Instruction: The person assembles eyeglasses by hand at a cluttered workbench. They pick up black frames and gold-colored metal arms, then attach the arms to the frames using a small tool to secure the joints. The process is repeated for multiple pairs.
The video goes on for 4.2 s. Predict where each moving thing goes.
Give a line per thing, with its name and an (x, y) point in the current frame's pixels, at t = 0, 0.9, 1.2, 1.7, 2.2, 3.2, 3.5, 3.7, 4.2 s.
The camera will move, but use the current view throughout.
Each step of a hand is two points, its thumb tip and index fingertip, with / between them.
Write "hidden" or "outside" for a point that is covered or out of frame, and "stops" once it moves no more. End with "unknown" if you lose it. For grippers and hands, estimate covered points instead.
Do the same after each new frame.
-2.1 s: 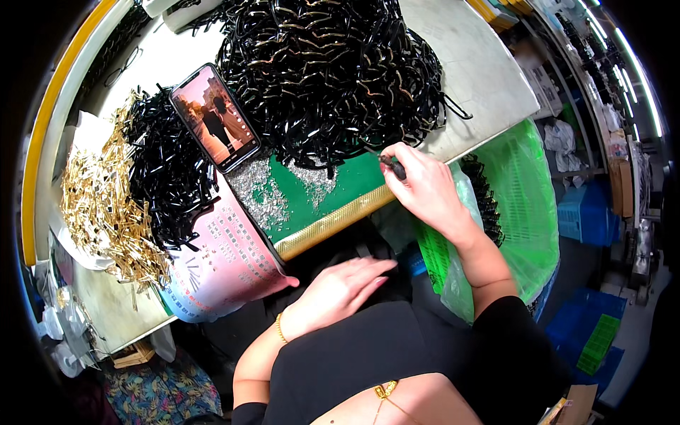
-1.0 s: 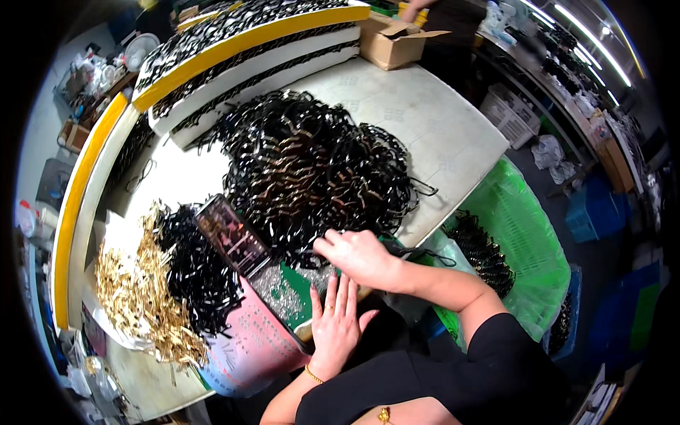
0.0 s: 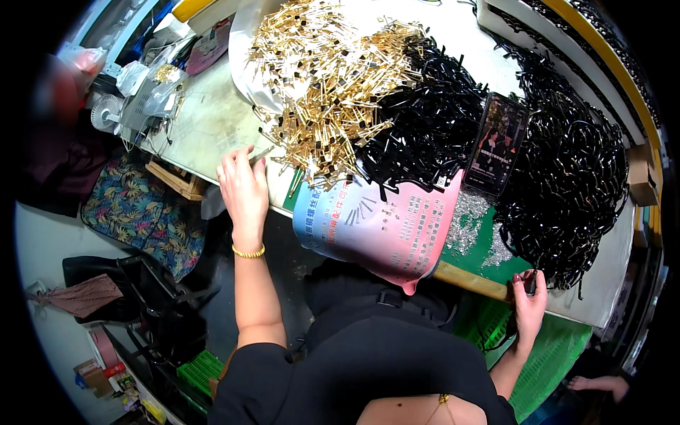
electric screwdriver: (529, 287) (518, 280) (514, 277) (509, 300) (506, 303) (501, 288) (499, 286) (495, 293) (481, 314)
gold metal eyeglass arm: (260, 155) hidden hidden (468, 287) (471, 293) (473, 250) (443, 254) (443, 245) (449, 249)
black plastic temple tip: hidden hidden hidden (513, 290) (506, 298) (492, 241) (451, 231) (457, 216) (469, 224)
left hand: (260, 162)/(250, 150) (310, 129)/(314, 120) (401, 153)/(406, 145) (448, 288)/(453, 285) (455, 296)/(462, 292) (452, 247)/(458, 244) (432, 257)/(442, 247) (431, 249)/(440, 244) (435, 257)/(443, 243)
right hand: (517, 275)/(523, 281) (504, 271)/(506, 268) (509, 272)/(510, 269) (500, 279)/(497, 280) (487, 292)/(483, 286) (490, 292)/(485, 266) (490, 292)/(485, 265) (486, 286)/(479, 257) (472, 276)/(461, 251)

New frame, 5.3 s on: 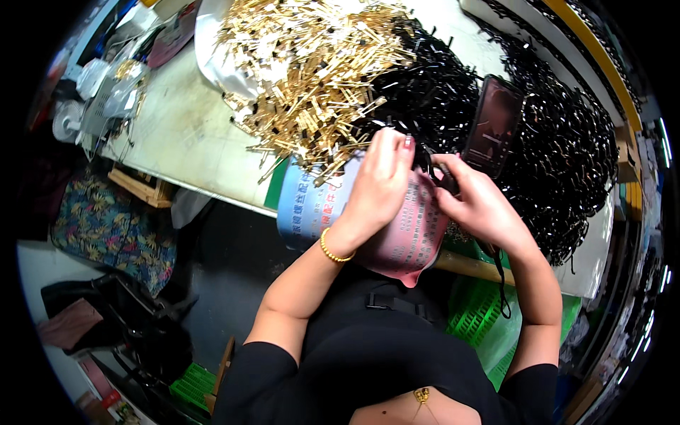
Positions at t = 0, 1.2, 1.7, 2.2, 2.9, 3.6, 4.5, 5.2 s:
electric screwdriver: (459, 197) (501, 266) (506, 266) (505, 284) (503, 284) (501, 285) (482, 283) (482, 287)
gold metal eyeglass arm: hidden hidden hidden hidden hidden (308, 154) (414, 243) (411, 254)
black plastic temple tip: hidden (335, 52) (280, 80) (234, 113) (258, 110) (296, 108) (395, 208) (388, 224)
gold metal eyeglass arm: hidden hidden hidden hidden hidden (337, 168) (439, 251) (438, 261)
left hand: (407, 142)/(406, 143) (324, 78)/(308, 66) (275, 98)/(271, 77) (235, 119)/(236, 129) (267, 133)/(276, 143) (315, 129)/(328, 135) (426, 234)/(430, 232) (423, 247)/(425, 244)
right hand: (437, 192)/(434, 157) (493, 258)/(493, 240) (498, 255)/(496, 252) (498, 268)/(498, 252) unknown

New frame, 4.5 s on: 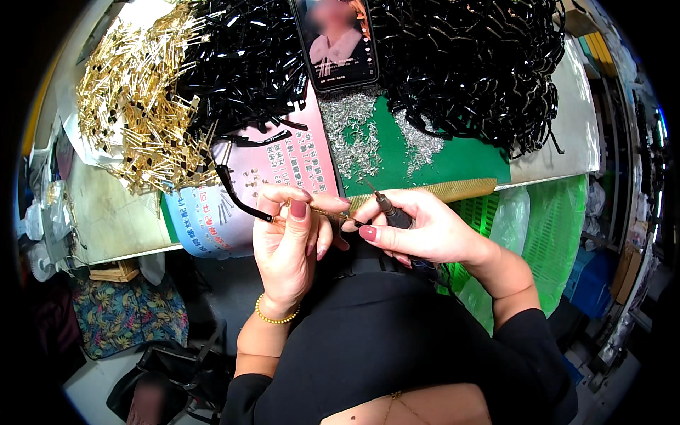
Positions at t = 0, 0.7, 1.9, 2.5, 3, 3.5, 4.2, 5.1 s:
electric screwdriver: (407, 228) (412, 232) (481, 162) (481, 159) (481, 159) (485, 160) (459, 183) (451, 177)
gold metal eyeglass arm: (283, 221) (291, 232) (219, 265) (220, 232) (217, 239) (230, 225) hidden (325, 212)
black plastic temple tip: (236, 198) (244, 216) (196, 264) (195, 223) (197, 236) (200, 212) (354, 195) (329, 170)
gold metal eyeglass arm: (324, 214) (334, 223) (232, 230) (222, 202) (222, 206) (232, 192) (368, 186) (350, 177)
black plastic temple tip: (356, 223) (369, 232) (181, 240) (183, 190) (184, 206) (190, 176) (349, 158) (348, 128)
left hand: (292, 204)/(300, 197) (302, 218)/(307, 211) (222, 234)/(240, 226) (217, 203)/(236, 197) (216, 208)/(237, 201) (230, 198)/(252, 193) (373, 199)/(383, 191) (350, 183)/(365, 182)
right hand: (363, 233)/(350, 230) (372, 243)/(360, 234) (477, 168)/(476, 147) (337, 284)/(297, 219) (321, 281)/(281, 198) (474, 174)/(488, 149) (446, 195)/(425, 167) (443, 192)/(416, 162)

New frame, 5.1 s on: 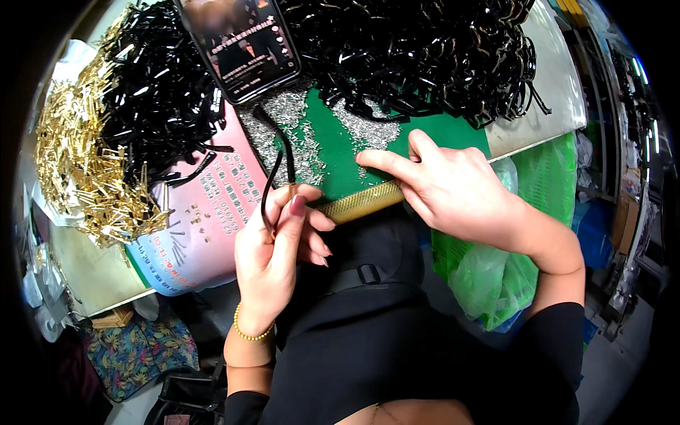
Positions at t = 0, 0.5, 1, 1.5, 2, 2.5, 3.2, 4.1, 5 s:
electric screwdriver: (414, 168) (409, 247) (383, 237) (538, 51) (604, 189) (388, 194) (384, 192) (361, 201) (348, 195)
black eyeglass frame front: hidden hidden hidden hidden (567, 196) (280, 249) (251, 219) (276, 271) (278, 273)
black plastic temple tip: (268, 189) (294, 193) (220, 200) (154, 208) (141, 280) (248, 204) hidden (250, 170) (251, 158)
gold metal eyeglass arm: (293, 192) (304, 184) (244, 190) (191, 198) (171, 238) hidden hidden (247, 193) (251, 186)
black plastic temple tip: (280, 136) (303, 136) (213, 154) (135, 180) (109, 268) (216, 155) (156, 199) (191, 189) (205, 159)
left hand: (292, 200)/(313, 193) (300, 202)/(311, 183) (278, 214)/(279, 186) (188, 202)/(184, 172) (170, 244)/(157, 210) (242, 216)/(241, 191) (191, 201)/(188, 182) (242, 201)/(246, 189) (247, 193)/(249, 184)
right hand: (409, 184)/(370, 156) (347, 212)/(323, 176) (362, 243)/(355, 186) (522, 50)/(520, 41) (556, 137)/(564, 125) (382, 207)/(347, 190) (386, 206)/(333, 184) (356, 219)/(291, 207) (341, 207)/(280, 199)

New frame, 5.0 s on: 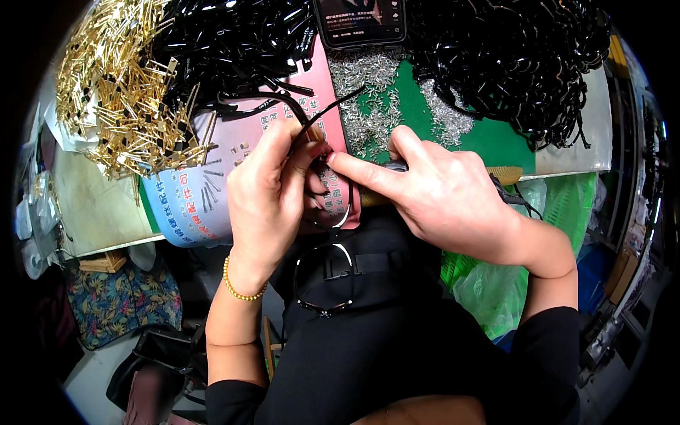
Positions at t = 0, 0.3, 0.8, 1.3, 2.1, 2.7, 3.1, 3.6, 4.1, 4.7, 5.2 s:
electric screwdriver: (420, 172) (416, 173) (446, 165) (455, 178) (411, 202) (457, 188) (456, 187) (456, 183) (454, 186) (426, 190) (515, 146)
black eyeglass frame front: (325, 239) (324, 237) (323, 235) (295, 149) (296, 123) (299, 118) (299, 117) (302, 117) (304, 117) (157, 180) (90, 230)
gold metal eyeglass arm: hidden hidden hidden hidden (297, 245) (300, 215) (305, 212) (302, 220) (304, 224) (150, 232) (78, 235)
black plastic temple tip: (324, 109) (330, 111) (338, 109) (158, 109) (255, 296) (243, 278) (245, 295) (262, 295) (265, 300) (126, 245) (71, 208)
gold metal eyeglass arm: (317, 139) (317, 139) (320, 136) (270, 60) (254, 42) (264, 37) (257, 44) (259, 39) (266, 40) hidden hidden
black plastic temple tip: (271, 97) (269, 102) (279, 96) (200, 43) (170, 47) (163, 56) (154, 75) (159, 64) (164, 69) hidden (54, 182)
left hand: (310, 146)/(316, 136) (311, 152)/(315, 141) (307, 155)/(314, 148) (168, 149)/(195, 96) (318, 219)/(307, 225) (309, 217)/(301, 210) (304, 210)/(307, 206) (309, 214)/(308, 209) (308, 216)/(303, 210) (123, 338)/(106, 297) (132, 121)/(128, 99)
right hand: (403, 184)/(345, 160) (400, 184)/(345, 160) (381, 170)/(348, 136) (444, 192)/(400, 164) (405, 219)/(347, 191) (397, 207)/(333, 188) (394, 206)/(337, 190) (394, 206)/(337, 187) (381, 202)/(342, 178) (400, 208)/(392, 171) (508, 141)/(511, 135)

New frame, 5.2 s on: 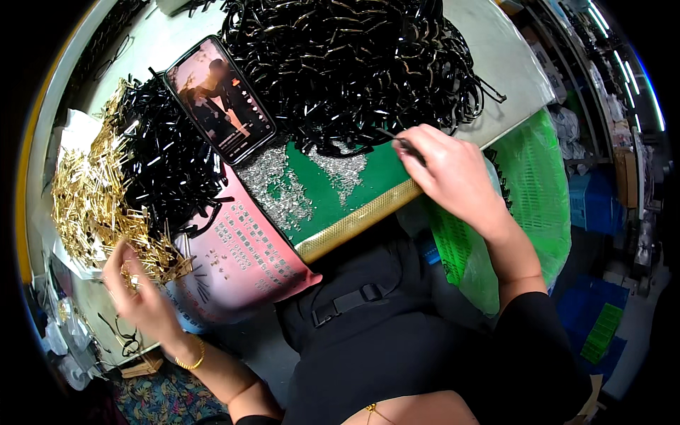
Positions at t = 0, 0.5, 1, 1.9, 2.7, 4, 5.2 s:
electric screwdriver: (414, 152) (366, 147) (370, 144) (390, 175) (313, 232) (395, 234) (387, 199)
black plastic temple tip: (91, 301) (105, 285) stops
gold metal eyeglass arm: hidden hidden hidden (155, 217) (236, 235) (342, 256) (298, 234)
black plastic temple tip: hidden hidden hidden (342, 174) (262, 234) (358, 246) (296, 184)
left hand: (134, 253)/(125, 240) (271, 248)/(266, 243) (172, 241)/(162, 236) (147, 235)/(144, 217) (231, 249)/(235, 237) (334, 269)/(343, 248) (301, 239)/(307, 227)
right hand: (405, 152)/(406, 145) (377, 149)/(359, 140) (374, 147)/(370, 134) (344, 177)/(344, 178) (279, 257)/(274, 242) (370, 251)/(376, 234) (386, 208)/(348, 195)

